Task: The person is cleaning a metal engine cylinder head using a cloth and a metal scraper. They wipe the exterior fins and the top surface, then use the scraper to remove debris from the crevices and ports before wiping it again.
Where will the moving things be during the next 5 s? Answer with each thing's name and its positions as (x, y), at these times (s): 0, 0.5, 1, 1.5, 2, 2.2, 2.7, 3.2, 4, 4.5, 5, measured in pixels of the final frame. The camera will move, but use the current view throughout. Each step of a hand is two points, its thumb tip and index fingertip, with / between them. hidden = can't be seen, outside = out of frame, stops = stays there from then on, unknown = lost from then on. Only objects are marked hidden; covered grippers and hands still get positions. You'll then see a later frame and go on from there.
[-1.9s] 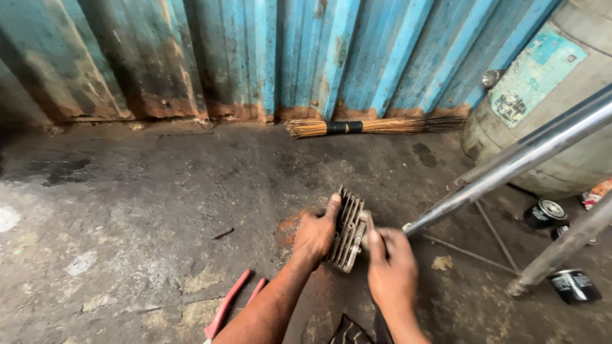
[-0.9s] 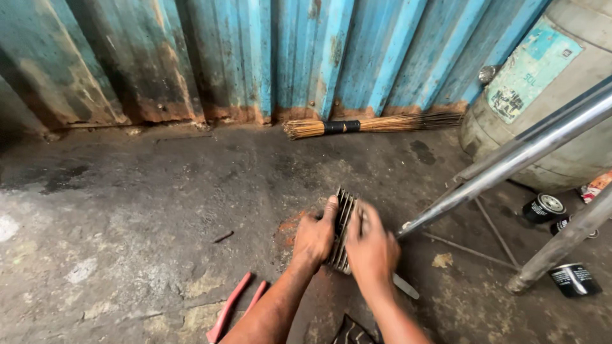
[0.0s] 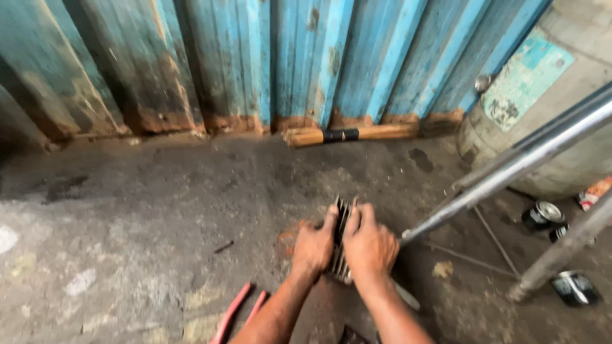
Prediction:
finned metal engine cylinder: (341, 239) (340, 241) (348, 228) (348, 231) (346, 245) (347, 241) (346, 239) (347, 241) (338, 235) (333, 230) (338, 235)
thin rusty metal rod: (355, 204) (355, 204) (348, 228) (341, 246) (343, 274) (343, 285) hidden hidden hidden hidden (344, 282)
left hand: (333, 208)/(327, 236) (334, 210)/(325, 238) (333, 208)/(310, 225) (321, 203)/(316, 227) (317, 214)/(315, 229) (319, 216)/(319, 230) (316, 213)/(315, 228) (314, 214)/(311, 224) (306, 224)/(312, 235) (323, 224)/(317, 229) (320, 234)/(325, 248)
right hand: (355, 211)/(360, 211) (353, 212)/(359, 212) (344, 242)/(348, 233) (334, 263)/(339, 243) (351, 268)/(353, 255) (360, 280)/(359, 264) (347, 263)/(358, 249) (329, 294)/(328, 273) (350, 206)/(346, 194) (357, 244)/(357, 229) (355, 273)/(358, 272)

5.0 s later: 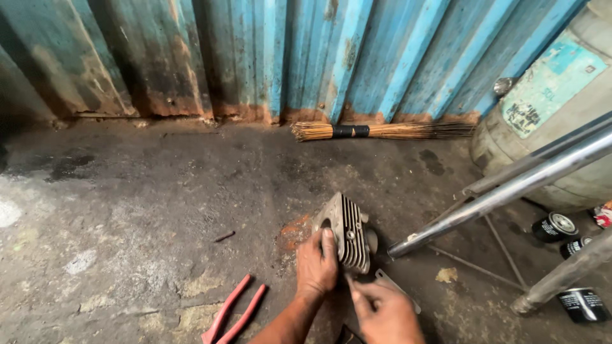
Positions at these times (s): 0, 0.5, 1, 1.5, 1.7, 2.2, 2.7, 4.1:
finned metal engine cylinder: (346, 233) (342, 233) (345, 234) (356, 236) (352, 240) (350, 240) (351, 236) (358, 240)
flat metal scraper: (396, 289) (396, 289) (396, 289) (396, 284) (407, 309) (416, 245) (384, 281) (396, 292)
thin rusty metal rod: (351, 283) (359, 227) (366, 247) outside stops
left hand: (328, 231)/(332, 245) (328, 235)/(329, 240) (330, 234)/(329, 238) (367, 295)/(341, 238) (362, 288)/(345, 247) (361, 289)/(345, 248) (362, 285)/(345, 250) (352, 290)/(346, 247)
right hand: (362, 274)/(364, 273) (358, 225)/(362, 230) (360, 260)/(365, 265) (399, 294)/(410, 288) (405, 304)/(411, 293) (413, 240)/(406, 238) (385, 277)/(388, 269) (389, 285)/(378, 279)

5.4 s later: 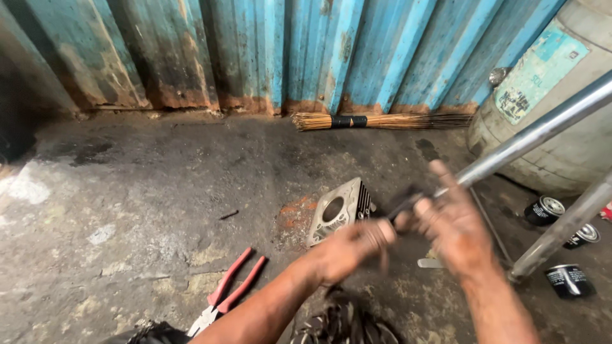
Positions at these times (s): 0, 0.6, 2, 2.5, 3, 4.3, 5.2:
finned metal engine cylinder: (340, 210) (340, 210) (340, 210) (364, 214) (355, 202) (316, 231) (316, 231)
dark cloth strip: (402, 206) (376, 237) (366, 233) (363, 222) (360, 217) (369, 215) (330, 215)
left hand: (388, 232)/(388, 244) (330, 277)/(314, 286) (347, 270)/(339, 273) (352, 266)/(354, 255) (350, 249)/(347, 242) (288, 219)/(289, 217) (264, 201)/(262, 210)
right hand: (422, 207)/(428, 170) (408, 193)/(410, 182) (367, 196)/(373, 197) (358, 189)/(355, 190) (360, 195)/(356, 193) (361, 234)/(362, 225) (364, 215)/(366, 209)

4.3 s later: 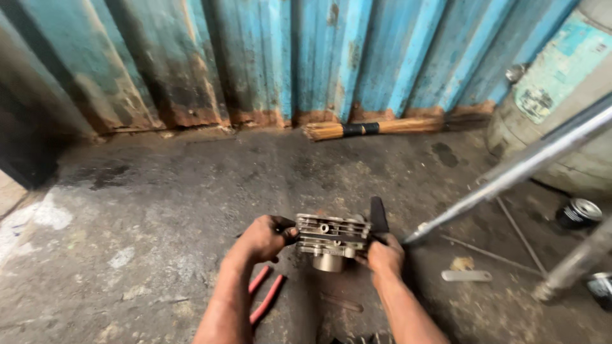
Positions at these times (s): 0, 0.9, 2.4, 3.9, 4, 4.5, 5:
dark cloth strip: (377, 222) (337, 226) (327, 222) (322, 243) (324, 241) (316, 242) (326, 234)
left hand: (295, 232)/(296, 229) (269, 215)/(269, 223) (291, 216)/(277, 201) (290, 244)/(271, 238) (287, 245)/(279, 248) (262, 235)/(245, 236) (286, 239)/(269, 243)
right hand: (370, 240)/(370, 231) (371, 223)/(373, 217) (369, 225)/(362, 223) (358, 239)/(356, 245) (359, 237)/(356, 245) (329, 246)/(336, 237) (370, 232)/(380, 228)

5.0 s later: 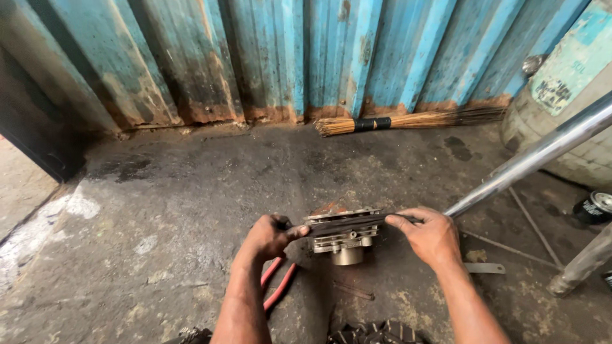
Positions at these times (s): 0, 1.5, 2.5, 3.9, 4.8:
flat metal scraper: (484, 269) (484, 269) (484, 269) hidden (458, 268)
dark cloth strip: (346, 225) (362, 214) (336, 212) (422, 268) (422, 283)
left hand: (307, 229)/(291, 232) (316, 225)/(304, 236) (286, 220)/(273, 227) (323, 242)/(311, 199) (313, 245)/(309, 211)
right hand: (390, 223)/(400, 220) (416, 192)/(419, 188) (367, 201)/(380, 203) (441, 252)/(441, 239) (455, 274)/(448, 269)

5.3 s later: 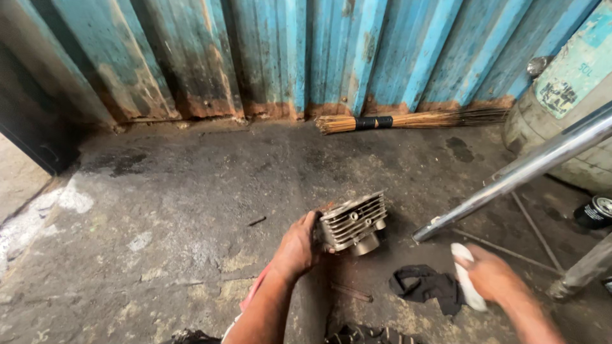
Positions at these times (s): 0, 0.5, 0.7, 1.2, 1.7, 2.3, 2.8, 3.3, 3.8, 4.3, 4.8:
finned metal engine cylinder: (354, 223) (349, 223) (349, 224) (350, 223) (343, 221) (340, 227) (343, 227) (342, 228) (344, 225) (341, 224) (350, 223)
flat metal scraper: (468, 277) (388, 213) (381, 211) (377, 214) hidden hidden hidden hidden hidden hidden (371, 229)
left hand: (325, 243)/(318, 217) (335, 249)/(325, 204) (335, 248)/(320, 217) (333, 247)/(323, 210) (333, 242)/(327, 205) (333, 244)/(325, 210) (331, 245)/(324, 210) (330, 246)/(320, 210) (333, 234)/(319, 208) (327, 238)/(318, 209) (331, 228)/(319, 207)
right hand: (456, 259)/(455, 256) (366, 236)/(366, 230) (363, 237)/(365, 232) (356, 240)/(358, 237) (343, 237)/(345, 234) (339, 236)/(345, 234) (350, 236)/(354, 230) (342, 240)/(346, 234) (341, 235)/(349, 231) (349, 235)/(355, 231) (377, 228)/(380, 223)

